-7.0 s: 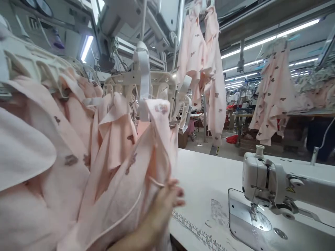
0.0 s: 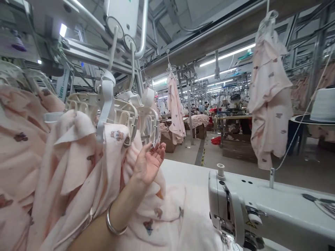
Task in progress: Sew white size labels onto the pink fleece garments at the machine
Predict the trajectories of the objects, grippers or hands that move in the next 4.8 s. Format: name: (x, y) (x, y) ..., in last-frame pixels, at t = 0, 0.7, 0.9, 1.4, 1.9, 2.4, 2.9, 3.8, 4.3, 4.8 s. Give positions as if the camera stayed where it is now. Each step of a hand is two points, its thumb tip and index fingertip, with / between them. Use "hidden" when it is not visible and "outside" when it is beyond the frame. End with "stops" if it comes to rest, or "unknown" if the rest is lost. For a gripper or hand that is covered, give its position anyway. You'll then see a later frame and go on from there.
pink fleece garment: (149, 206) (149, 206) (143, 201) (144, 204) (151, 207) (155, 209) (156, 209) (154, 209) (155, 208) (153, 202)
white 2XL size label: hidden outside outside outside outside outside outside outside outside (222, 248)
left hand: (153, 145)/(156, 145) outside outside outside outside outside outside outside outside outside

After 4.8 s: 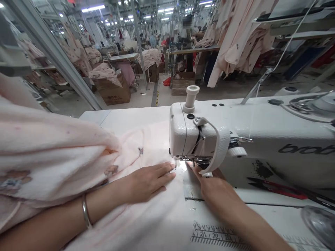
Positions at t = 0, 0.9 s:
right hand: (198, 169)/(187, 162) (206, 195)/(180, 171)

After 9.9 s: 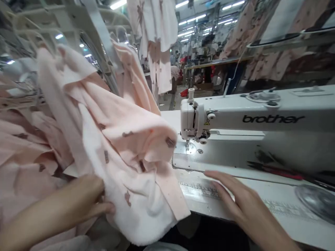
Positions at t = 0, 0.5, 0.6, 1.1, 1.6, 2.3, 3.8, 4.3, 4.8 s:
pink fleece garment: (123, 153) (130, 150) (132, 147) (137, 147) (132, 139) (134, 136) (138, 141) stops
white XL size label: hidden (179, 216) (186, 206) (184, 183) (160, 185) (183, 161) (189, 150) (187, 148) (186, 147)
left hand: (113, 209)/(109, 203) (182, 173)/(178, 175) (186, 156)/(178, 162) (175, 131)/(166, 137) (143, 105)/(133, 111) unknown
right hand: (215, 183)/(205, 176) (187, 198)/(188, 183) (196, 186)/(191, 172) (191, 188)/(192, 176) (175, 191)/(170, 175) (194, 176)/(188, 163) (200, 161)/(193, 153) (198, 161)/(190, 152) (198, 160)/(189, 149)

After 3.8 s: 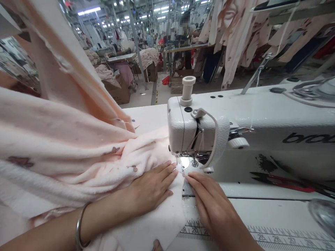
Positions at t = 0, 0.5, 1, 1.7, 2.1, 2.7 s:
white XL size label: (180, 169) (178, 165) (176, 163) stops
left hand: (172, 193)/(178, 172) (172, 191)/(177, 170) (172, 185)/(177, 167) (172, 183)/(178, 167) (172, 182)/(177, 167) (172, 179)/(177, 166)
right hand: (199, 190)/(186, 176) (194, 186)/(181, 170) (194, 182)/(179, 166) stops

